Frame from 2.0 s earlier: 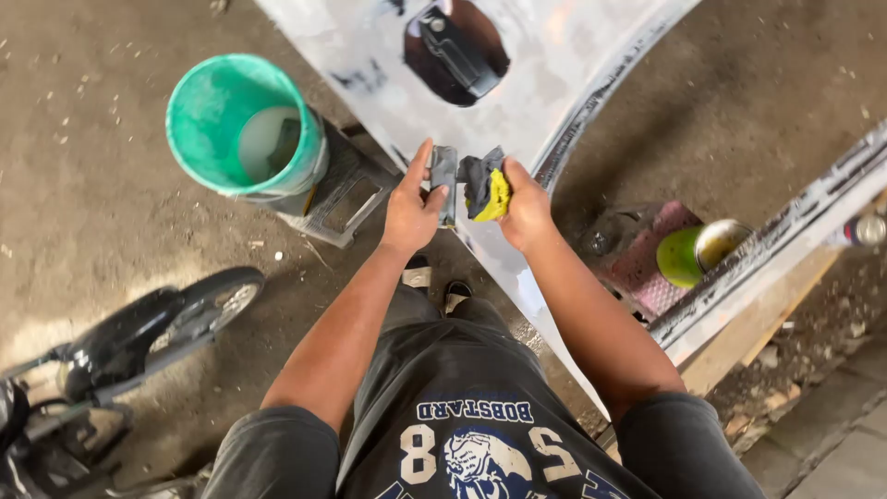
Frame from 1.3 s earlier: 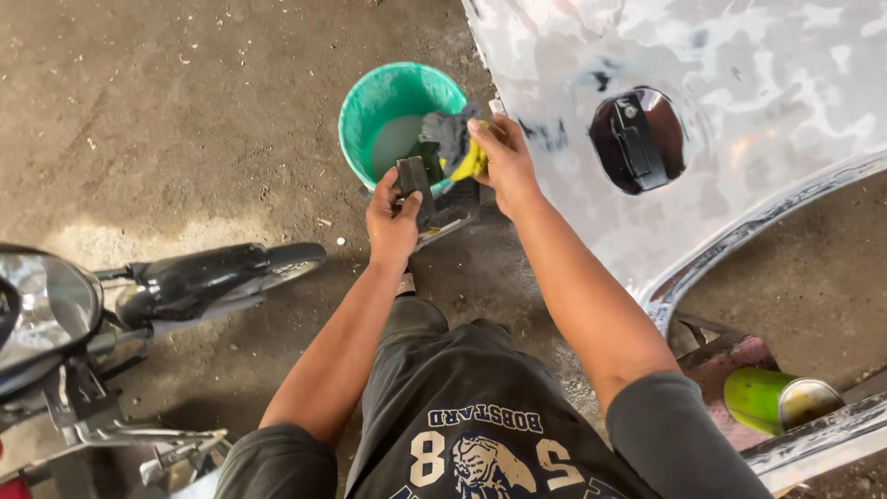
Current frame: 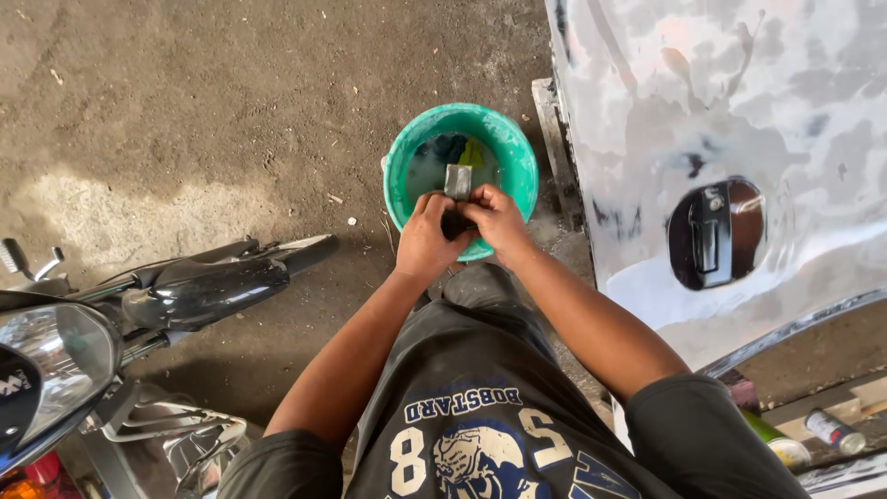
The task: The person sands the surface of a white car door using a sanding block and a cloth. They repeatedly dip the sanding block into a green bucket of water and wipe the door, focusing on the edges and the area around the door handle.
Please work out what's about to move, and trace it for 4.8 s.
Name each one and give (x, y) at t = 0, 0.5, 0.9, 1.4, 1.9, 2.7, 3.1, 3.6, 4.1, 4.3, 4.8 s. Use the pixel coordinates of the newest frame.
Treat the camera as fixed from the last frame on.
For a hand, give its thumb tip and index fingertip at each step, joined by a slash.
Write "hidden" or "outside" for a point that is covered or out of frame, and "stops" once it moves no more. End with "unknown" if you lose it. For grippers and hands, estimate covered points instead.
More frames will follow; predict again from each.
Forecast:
dark gray sanding block: (456, 194) (428, 167) (417, 166) (409, 167) (410, 152) (403, 139) (512, 162) (573, 172) (586, 163) (586, 169) (607, 173)
gray and yellow cloth: (455, 150) (458, 132) (452, 159) (450, 161) (439, 147) (419, 110) (550, 160) (605, 195) (578, 209) (599, 272) (601, 197)
left hand: (471, 233)/(453, 208) (436, 179)/(424, 176) (423, 175)/(414, 173) (416, 175)/(407, 173) (416, 156)/(410, 158) (411, 124)/(406, 120) (526, 155)/(524, 147) (570, 182)/(564, 175) (582, 176)/(576, 168) (582, 182)/(576, 172) (599, 191)/(608, 169)
right hand: (463, 206)/(466, 204) (449, 146)/(449, 130) (459, 154)/(457, 149) (449, 165)/(444, 162) (450, 126)/(448, 120) (433, 89)/(445, 103) (596, 151)/(592, 151) (639, 185)/(678, 193) (617, 218)/(649, 202) (632, 276)/(658, 266) (610, 205)/(640, 191)

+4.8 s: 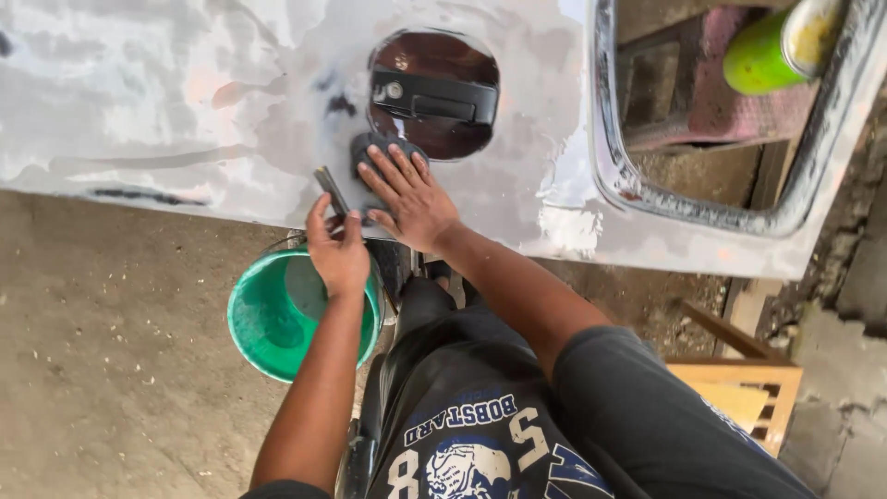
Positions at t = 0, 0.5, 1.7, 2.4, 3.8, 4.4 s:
dark gray sanding block: (334, 198) (453, 192) (606, 237) (530, 217) (558, 207) (583, 226)
gray and yellow cloth: (385, 157) (617, 183) (641, 207) (642, 207) (696, 209) (639, 208)
left hand: (355, 213)/(329, 196) (454, 221)/(452, 190) (584, 266)/(596, 237) (541, 244)/(535, 215) (556, 247)/(561, 212) (557, 253)/(565, 222)
right hand: (371, 214)/(362, 165) (589, 199)/(628, 175) (631, 233)/(653, 197) (632, 237)/(654, 200) (689, 227)/(708, 203) (613, 240)/(634, 209)

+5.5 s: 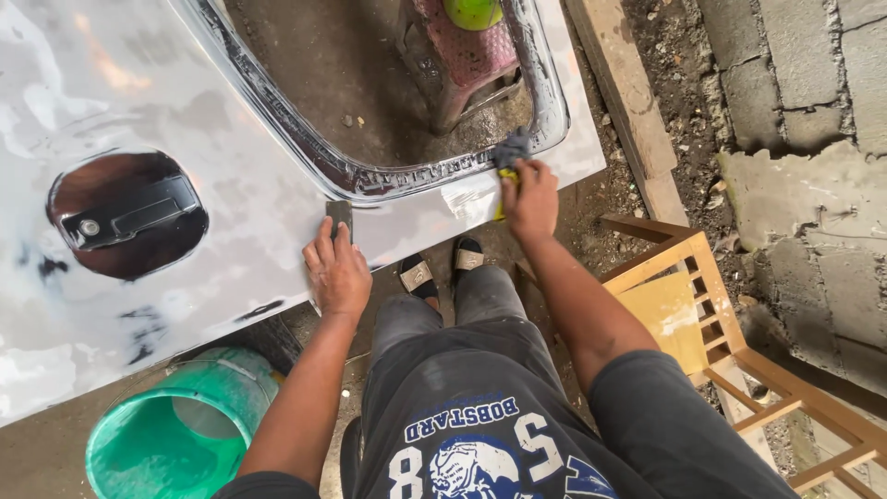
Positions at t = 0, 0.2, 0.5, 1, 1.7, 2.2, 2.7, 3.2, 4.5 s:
dark gray sanding block: (338, 223) (375, 220) (424, 210) (510, 178) (517, 166) (520, 167) (467, 186) (392, 211) (549, 126)
gray and yellow cloth: (510, 158) (501, 160) (488, 183) (548, 105) (525, 67) (525, 39) (564, 142) (451, 178) (580, 116)
left hand: (355, 250)/(342, 226) (383, 250)/(375, 223) (426, 239)/(424, 215) (515, 206)/(512, 182) (524, 196)/(519, 172) (527, 195)/(522, 172) (471, 218)/(466, 193) (403, 237)/(393, 214) (551, 158)/(550, 130)
right hand: (500, 183)/(510, 164) (486, 176)/(502, 166) (492, 203)/(497, 183) (550, 112)/(551, 91) (518, 94)/(523, 63) (519, 75)/(521, 37) (549, 163)/(549, 147) (425, 209)/(409, 185) (580, 120)/(587, 106)

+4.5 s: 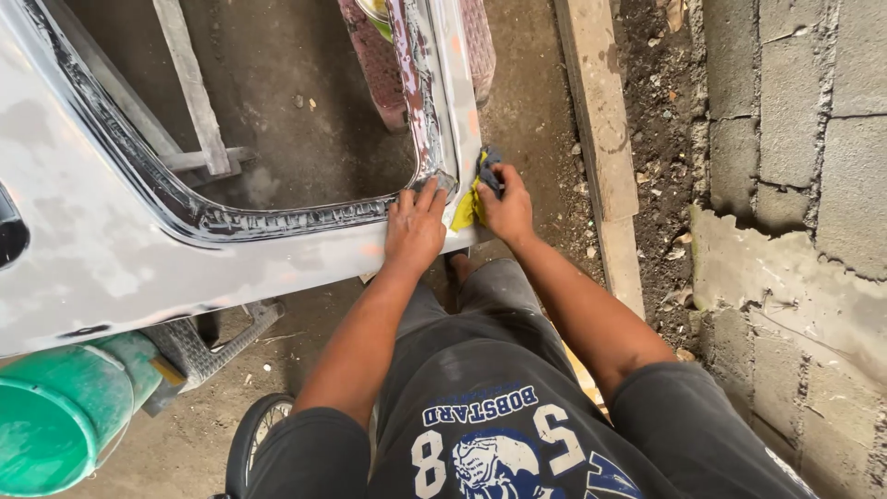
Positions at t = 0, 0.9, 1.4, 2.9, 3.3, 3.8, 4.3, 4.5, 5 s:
dark gray sanding block: (441, 187) (453, 187) (455, 201) (454, 173) (420, 210) (333, 246) (160, 259) (183, 287) (128, 291)
gray and yellow cloth: (482, 180) (477, 178) (482, 181) (484, 180) (480, 186) (444, 210) (255, 243) (187, 239) (103, 216)
left hand: (437, 223)/(441, 192) (450, 222)/(452, 188) (449, 236)/(453, 201) (443, 194)/(454, 170) (419, 235)/(425, 211) (323, 287)/(331, 250) (182, 295)/(157, 260) (203, 319)/(180, 286) (150, 321)/(130, 288)
right hand: (480, 185)/(493, 170) (473, 188)/(479, 176) (479, 189)/(485, 177) (483, 185)/(488, 174) (469, 202)/(472, 188) (444, 228)/(440, 210) (243, 279)/(227, 257) (182, 283)/(162, 255) (119, 270)/(92, 236)

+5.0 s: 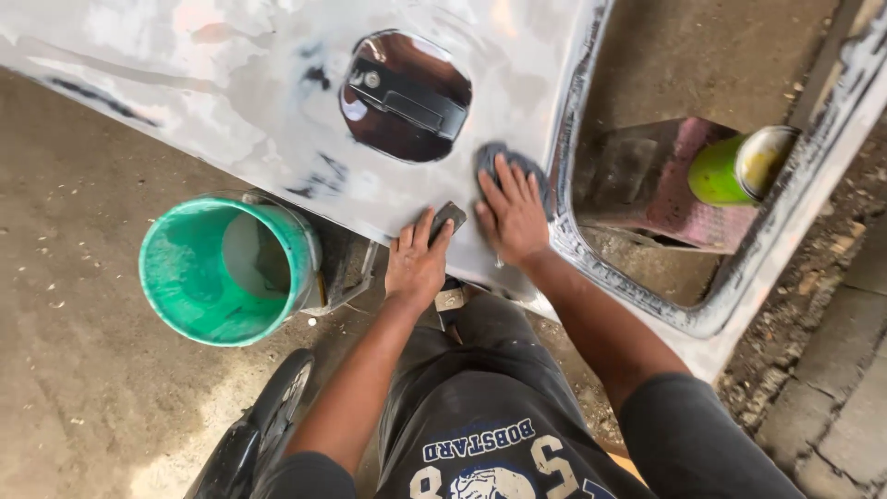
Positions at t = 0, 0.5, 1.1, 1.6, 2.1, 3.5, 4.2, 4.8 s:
dark gray sanding block: (445, 223) (421, 198) (388, 128) (442, 150) (454, 150) (404, 144) (420, 168) (430, 168)
gray and yellow cloth: (510, 172) (451, 46) (457, 141) (526, 171) (525, 166) (533, 161) (543, 160) (543, 148)
left hand: (438, 253)/(449, 222) (415, 233)/(420, 197) (384, 162)/(384, 130) (427, 173)/(438, 151) (439, 172)/(446, 152) (401, 165)/(415, 146) (435, 210)/(425, 159) (421, 189)/(433, 159)
right hand: (479, 210)/(483, 177) (420, 95)/(416, 78) (400, 168)/(414, 126) (490, 213)/(507, 189) (482, 210)/(503, 182) (483, 185)/(508, 159) (494, 175)/(525, 153) (498, 155)/(529, 137)

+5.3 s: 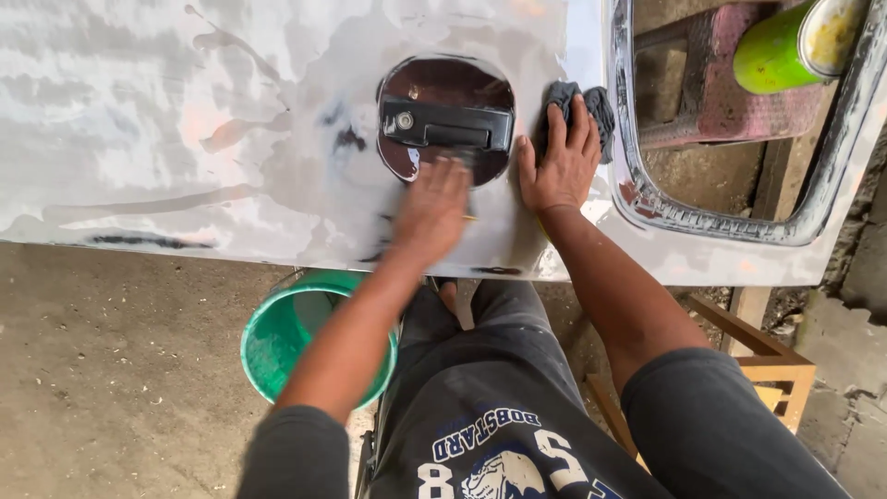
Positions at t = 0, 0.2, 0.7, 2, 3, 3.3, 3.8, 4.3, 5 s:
dark gray sanding block: (459, 177) (430, 175) (460, 182) (410, 174) (429, 200) (440, 194) (410, 180) (429, 198) (437, 188)
left hand: (460, 205)/(456, 166) (439, 214)/(437, 173) (467, 216)/(454, 171) (419, 206)/(412, 164) (429, 222)/(426, 177) (443, 224)/(438, 178) (410, 197)/(413, 168) (412, 202)/(417, 174) (447, 209)/(440, 170)
right hand: (524, 141)/(554, 108) (524, 140)/(553, 108) (525, 144)/(553, 110) (525, 143)/(553, 111) (511, 155)/(529, 118) (511, 151)/(527, 115) (514, 148)/(537, 110) stops

